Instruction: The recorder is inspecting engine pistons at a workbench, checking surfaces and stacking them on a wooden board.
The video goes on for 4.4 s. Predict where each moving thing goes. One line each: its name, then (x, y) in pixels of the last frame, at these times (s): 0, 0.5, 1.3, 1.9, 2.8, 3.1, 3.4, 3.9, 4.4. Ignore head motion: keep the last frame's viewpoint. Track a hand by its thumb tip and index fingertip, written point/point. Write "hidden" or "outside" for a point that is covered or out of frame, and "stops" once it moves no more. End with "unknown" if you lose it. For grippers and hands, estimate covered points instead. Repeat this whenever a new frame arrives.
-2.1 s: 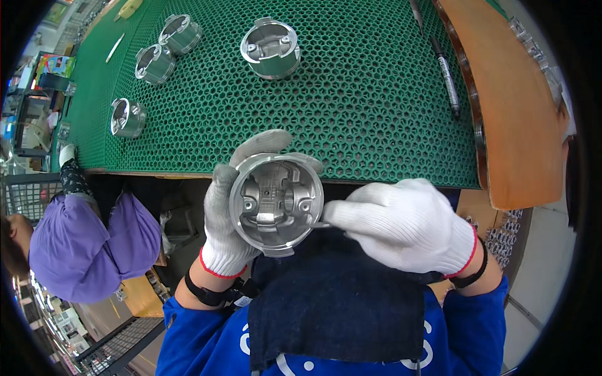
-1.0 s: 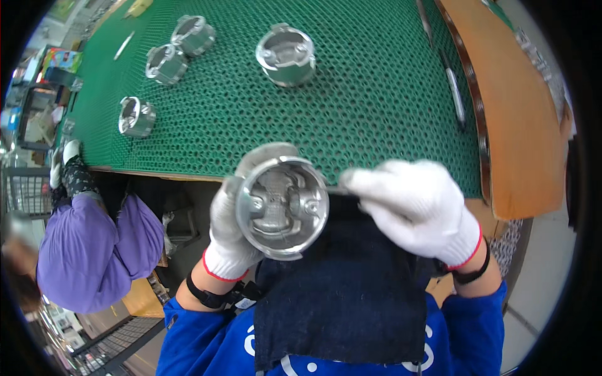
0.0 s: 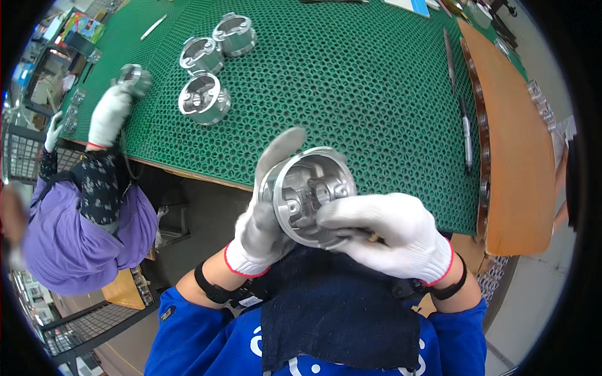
silver engine piston: (309, 197) (290, 201) (239, 149) (314, 202) (157, 156) (142, 122) (138, 116) stops
thin metal deburring tool: (362, 232) (354, 221) (401, 207) (378, 229) (399, 103) (415, 113) (416, 118) stops
left hand: (248, 195)/(294, 132) (267, 179)/(335, 152) (183, 167)/(229, 113) (286, 170)/(361, 163) (148, 165)/(149, 127) (132, 136)/(129, 125) (169, 135)/(143, 109) (443, 184)/(474, 151) (425, 198)/(459, 170)
right hand: (345, 236)/(331, 207) (366, 240)/(356, 222) (384, 224)/(362, 208) (383, 238)/(380, 219) (384, 147)/(386, 105) (383, 164)/(389, 133) (413, 250)/(416, 213) (513, 255)/(526, 232) (561, 166)/(563, 152)

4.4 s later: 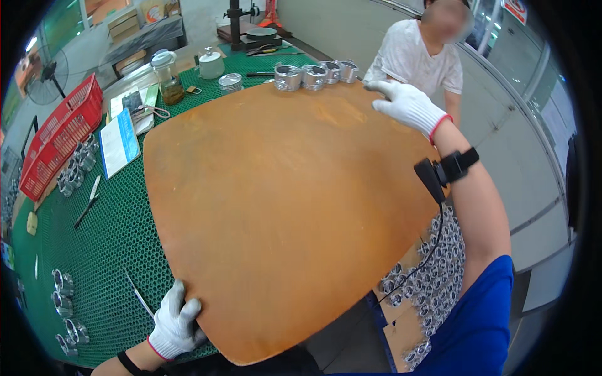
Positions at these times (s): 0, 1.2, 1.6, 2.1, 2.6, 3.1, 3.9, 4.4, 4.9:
silver engine piston: (330, 72) (330, 72) (333, 81) (289, 97) (281, 100) hidden outside (113, 371) (120, 342)
silver engine piston: (288, 78) (288, 78) (288, 78) (288, 78) (288, 81) (125, 205) (143, 320) (128, 323) (115, 299)
silver engine piston: (347, 71) hidden hidden hidden hidden (254, 301) (204, 367) (164, 364) (105, 328)
silver engine piston: (314, 77) (314, 77) (314, 77) (307, 75) (278, 88) (149, 173) (151, 310) (126, 310) (95, 297)
left hand: (211, 324)/(196, 299) (214, 339)/(207, 325) (214, 336)/(205, 324) (216, 332)/(207, 316) (218, 325)/(215, 303) (213, 331)/(205, 306) (110, 359)/(95, 345) (91, 339)/(76, 328) (95, 354)/(83, 341)
right hand: (376, 105)/(369, 87) (356, 73)/(348, 70) (360, 77)/(355, 77) (326, 79)/(315, 76) (310, 82)/(305, 80) (245, 283)/(215, 231) (199, 359)/(180, 349) (163, 349)/(145, 339) (120, 325)/(106, 320)

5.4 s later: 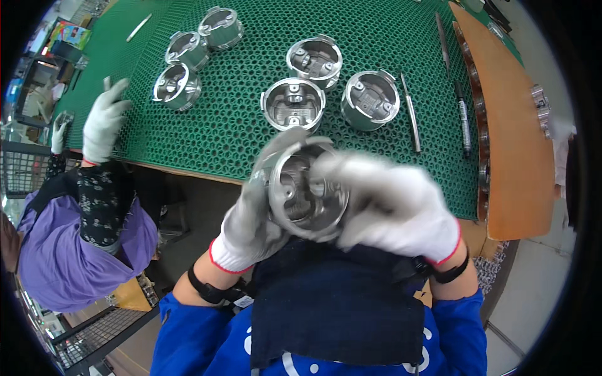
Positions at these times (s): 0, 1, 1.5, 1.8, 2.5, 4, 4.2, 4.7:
thin metal deburring tool: (410, 112) (376, 225) (390, 210) (390, 246) (369, 240) (439, 206) (422, 210) (387, 215)
silver engine piston: (306, 191) (313, 216) (334, 224) (334, 211) (316, 218) (192, 94) (192, 94) hidden
silver engine piston: (371, 100) (371, 100) (371, 100) (371, 100) (371, 100) (339, 183) (301, 204) (314, 221)
left hand: (252, 177)/(298, 133) (270, 176)/(340, 165) (278, 190)/(335, 165) (288, 192)/(303, 152) (250, 183)/(333, 162) (288, 169)/(330, 139) (276, 178)/(344, 156) (261, 172)/(328, 158)
right hand: (343, 218)/(326, 175) (391, 236)/(380, 214) (405, 223)/(396, 205) (409, 254)/(390, 231) (383, 243)/(376, 233) (439, 197)/(386, 191) (411, 219)/(404, 178) (393, 219)/(390, 204)

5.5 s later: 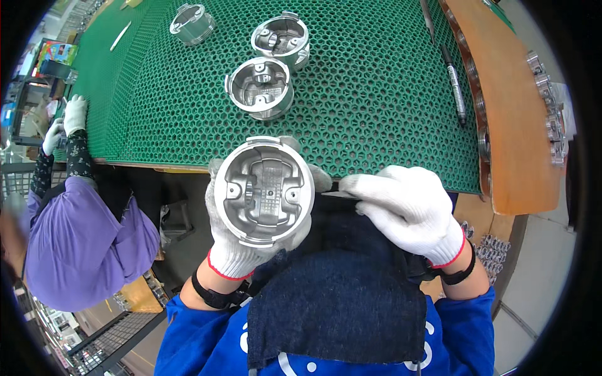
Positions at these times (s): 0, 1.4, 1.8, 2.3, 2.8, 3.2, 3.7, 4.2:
thin metal deburring tool: (339, 195) (385, 154) (361, 181) (327, 216) (336, 229) (349, 181) (342, 170) (334, 95)
silver engine piston: (264, 192) (136, 98) (136, 98) (136, 98) (136, 98) (136, 98) hidden hidden
silver engine piston: (260, 88) (336, 138) (284, 155) (271, 183) (292, 187) (252, 164) (293, 189) (151, 88)
left hand: (229, 151)/(286, 126) (225, 161)/(214, 117) (215, 135)/(278, 101) (214, 142)/(299, 131) (228, 159)/(283, 123) (205, 138)/(279, 115) (221, 154)/(295, 136) (123, 93)/(138, 78)
right hand: (361, 207)/(347, 184) (385, 135)/(357, 146) (368, 200)/(339, 161) (361, 222)/(341, 210) (368, 235)/(337, 208) (378, 197)/(360, 173) (376, 183)/(359, 164) (322, 111)/(313, 75)

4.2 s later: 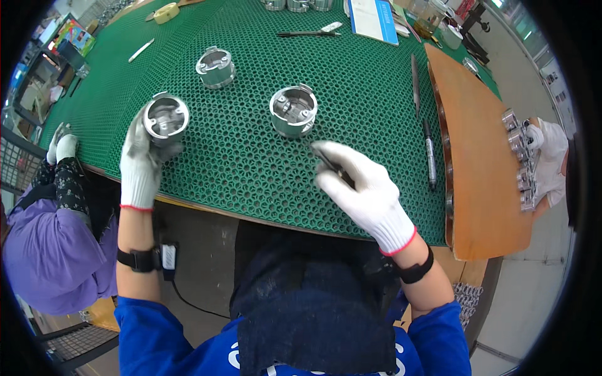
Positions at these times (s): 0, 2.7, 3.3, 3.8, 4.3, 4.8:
thin metal deburring tool: (331, 165) hidden (325, 256) (320, 257) (316, 258) hidden
silver engine piston: (167, 119) (138, 122) hidden hidden hidden hidden
silver engine piston: (293, 111) (225, 202) (274, 224) (284, 215) (276, 229) (254, 216)
left hand: (144, 119)/(157, 107) (190, 178)/(259, 161) (221, 183)/(297, 185) (188, 220)/(264, 171) (243, 204)/(295, 182) (210, 189)/(241, 161)
right hand: (320, 178)/(317, 146) (477, 272)/(479, 255) (346, 260)/(336, 245) (362, 249)/(353, 232) (332, 273)/(321, 258) (332, 285)/(313, 272)

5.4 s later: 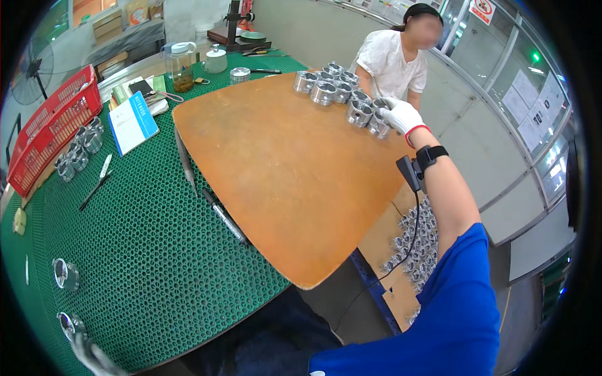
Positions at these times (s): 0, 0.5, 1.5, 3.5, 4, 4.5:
bunch of silver engine pistons: (369, 115) (372, 112) (123, 314) (111, 321) stops
silver engine piston: hidden hidden hidden (116, 363) (176, 356) (141, 375)
left hand: (94, 342)/(79, 333) (131, 326)/(122, 318) (128, 337)/(124, 329) outside/(122, 339) (71, 296)/(75, 285) (109, 375)/(120, 339)
right hand: (384, 110)/(380, 102) (372, 114)/(369, 106) (153, 288)/(139, 288) unknown

